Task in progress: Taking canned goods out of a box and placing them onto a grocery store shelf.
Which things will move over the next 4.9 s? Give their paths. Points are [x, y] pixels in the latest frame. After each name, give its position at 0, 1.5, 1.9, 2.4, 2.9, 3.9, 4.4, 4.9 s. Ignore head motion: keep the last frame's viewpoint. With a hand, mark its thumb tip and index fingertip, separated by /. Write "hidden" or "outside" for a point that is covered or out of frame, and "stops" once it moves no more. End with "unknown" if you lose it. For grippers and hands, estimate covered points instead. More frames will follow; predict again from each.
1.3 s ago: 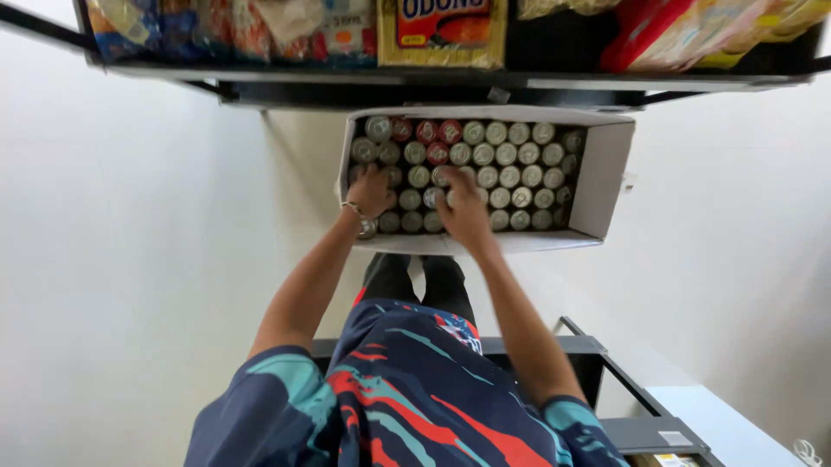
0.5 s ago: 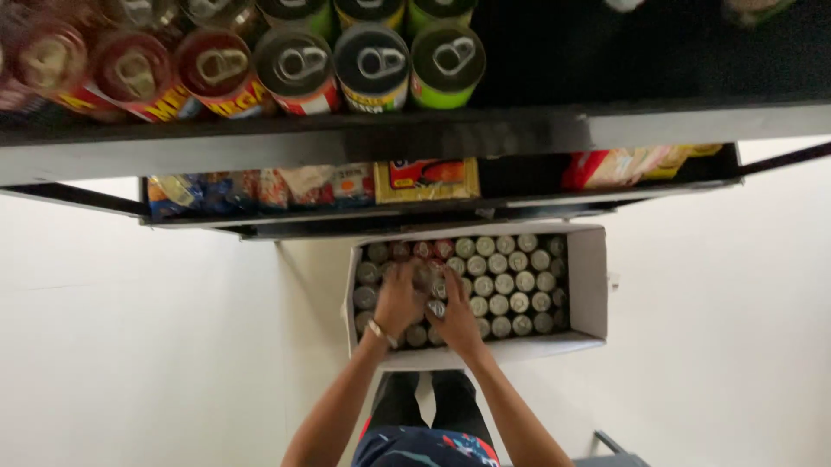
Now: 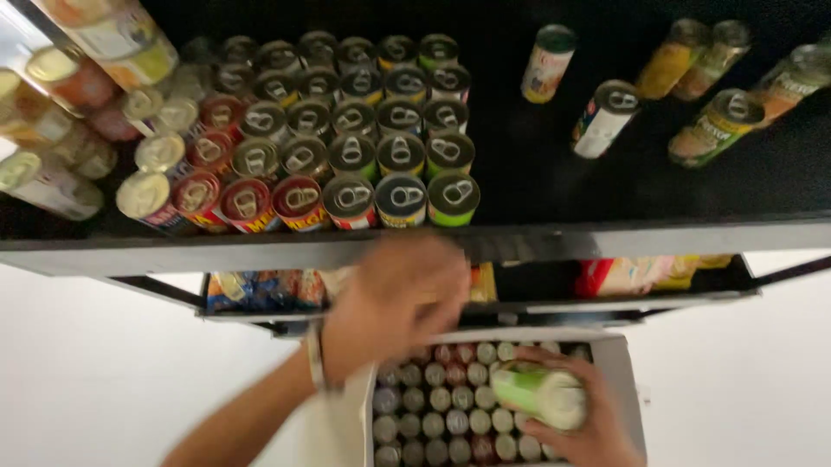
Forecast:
light green Fresca can: [539, 394] [515, 165] [517, 169] [513, 175] [496, 182] [478, 213] stops
left hand: [462, 289]/[460, 275] [450, 71]/[435, 61] [447, 72]/[435, 47] [447, 76]/[433, 50] [470, 138]/[478, 120] [366, 396]/[344, 307] [371, 335]/[351, 287] [360, 361]/[334, 302]
right hand: [521, 418]/[550, 364] [495, 179]/[520, 133] [496, 182]/[521, 136] [493, 188]/[519, 147] [480, 200]/[502, 154] outside/[660, 390] outside unknown

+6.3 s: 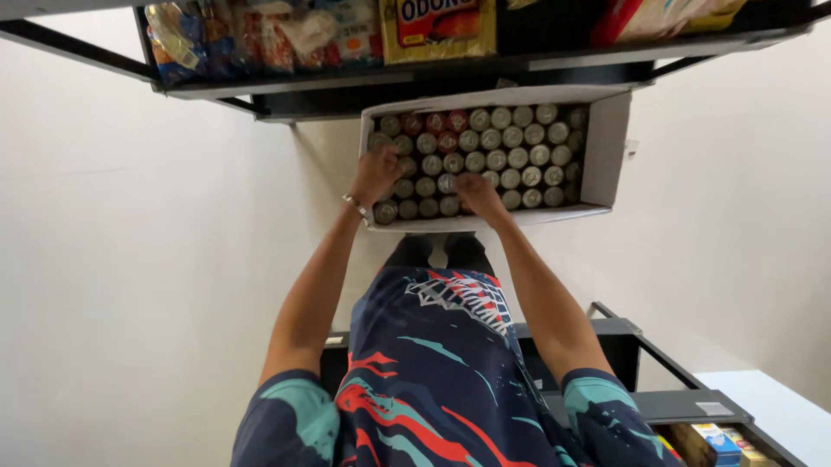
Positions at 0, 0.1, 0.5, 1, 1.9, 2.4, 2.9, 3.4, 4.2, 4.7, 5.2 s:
left hand: [406, 169]/[397, 151] [408, 192]/[398, 181] [400, 199]/[394, 195] [405, 201]/[398, 183] outside outside outside [429, 62]/[411, 23] [384, 190]/[373, 185] [406, 199]/[376, 173] [475, 180]/[447, 140]
right hand: [455, 184]/[456, 189] [452, 200]/[452, 201] [459, 205]/[460, 200] [460, 199]/[477, 173] outside outside outside outside [459, 224]/[459, 215] [459, 210]/[458, 197] [473, 183]/[458, 129]

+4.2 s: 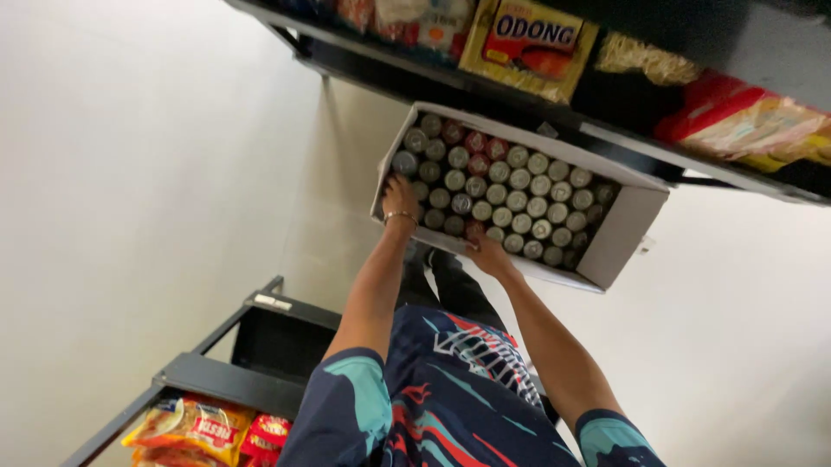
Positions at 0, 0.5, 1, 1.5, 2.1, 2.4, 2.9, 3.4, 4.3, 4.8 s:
green Fresca can with yellow band: hidden hidden [509, 205] outside outside outside outside stops
left hand: [406, 185]/[397, 176] [426, 205]/[408, 169] [522, 235]/[513, 186] [676, 25]/outside [714, 26]/outside [480, 136]/[481, 131] [419, 185]/[423, 165] [412, 203]/[422, 186] [571, 270]/[622, 225] unknown
right hand: [466, 247]/[469, 238] [475, 237]/[478, 224] [516, 235]/[529, 179] outside outside outside outside [421, 246]/[438, 225] [548, 246]/[628, 204] unknown

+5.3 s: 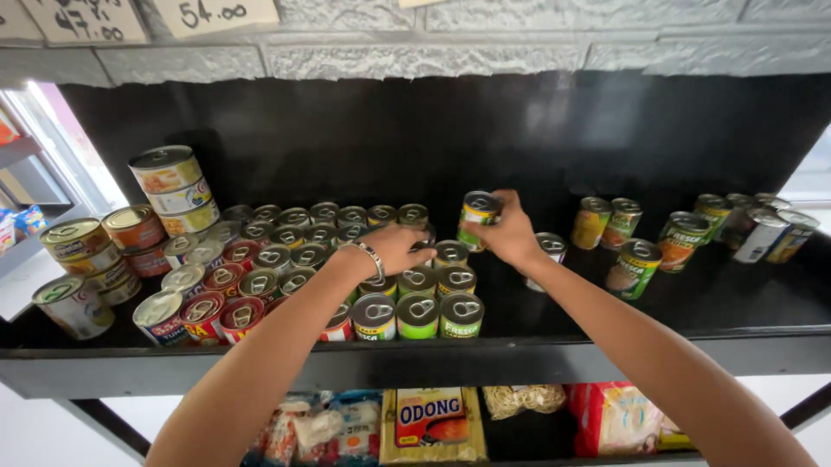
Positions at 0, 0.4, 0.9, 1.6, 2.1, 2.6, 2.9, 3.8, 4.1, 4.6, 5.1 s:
green Fresca can with yellow band: [476, 221] [449, 240] [436, 248] [436, 248] [436, 248] [436, 248] [436, 248] [436, 248] [436, 248] [436, 248] hidden
green Fresca can with yellow band: hidden hidden hidden hidden hidden outside outside [433, 206] [417, 220] [431, 225] [431, 225]
white and orange can with dark green rim: [486, 231] [486, 231] [486, 231] [486, 231] [486, 231] [486, 231] [486, 231] [486, 231] [486, 231] [486, 248] [460, 228]
left hand: [433, 255]/[426, 238] [424, 256]/[422, 242] outside outside outside outside outside/[473, 438] [424, 250]/[422, 206] [427, 250]/[421, 219] [432, 252]/[437, 225] [447, 240]/[446, 228]
right hand: [465, 223]/[497, 194] [460, 213]/[448, 236] [490, 449]/[493, 399] outside outside outside outside/[544, 449] [454, 195]/[476, 157] [433, 217]/[447, 182] [477, 232]/[503, 227] [483, 212]/[506, 200]

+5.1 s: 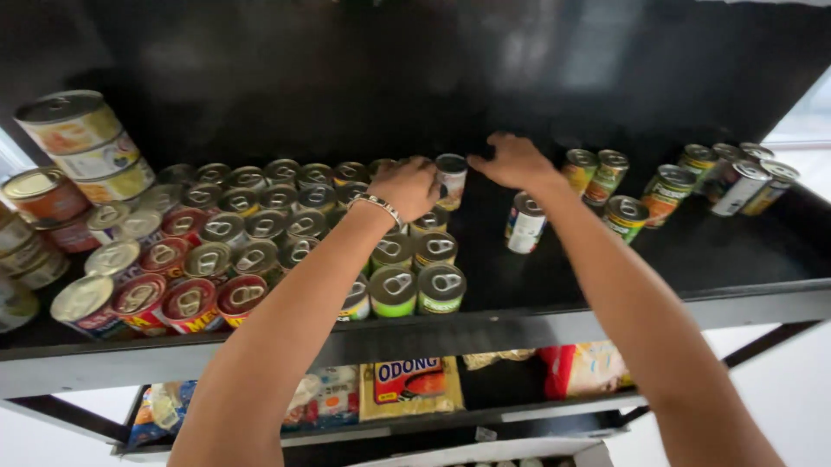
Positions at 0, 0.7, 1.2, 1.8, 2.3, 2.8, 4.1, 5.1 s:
white and blue can: [526, 222] [463, 201] [463, 174] [463, 174] [463, 174] [463, 174] hidden hidden
green Fresca can with brown food picture: [622, 219] [622, 219] [609, 205] [488, 199] [458, 197] [457, 227] hidden hidden
left hand: [435, 188]/[432, 176] [449, 194]/[461, 175] [498, 207]/[502, 189] [438, 185]/[437, 162] [428, 193]/[443, 177] [411, 278]/[424, 241] outside outside
right hand: [471, 157]/[496, 143] [466, 202]/[480, 162] [592, 220]/[607, 176] [481, 214]/[492, 183] [442, 222]/[462, 155] [453, 248]/[469, 191] outside outside

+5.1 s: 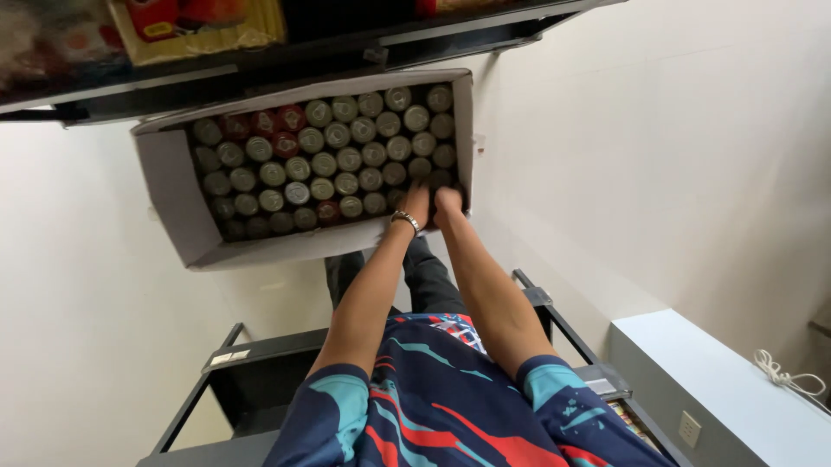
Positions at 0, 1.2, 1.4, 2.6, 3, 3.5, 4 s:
right hand: [439, 191]/[436, 192] [443, 188]/[453, 174] [442, 174]/[444, 183] [461, 194]/[465, 165] [449, 204]/[451, 172] [446, 199]/[452, 172] [451, 202]/[451, 181]

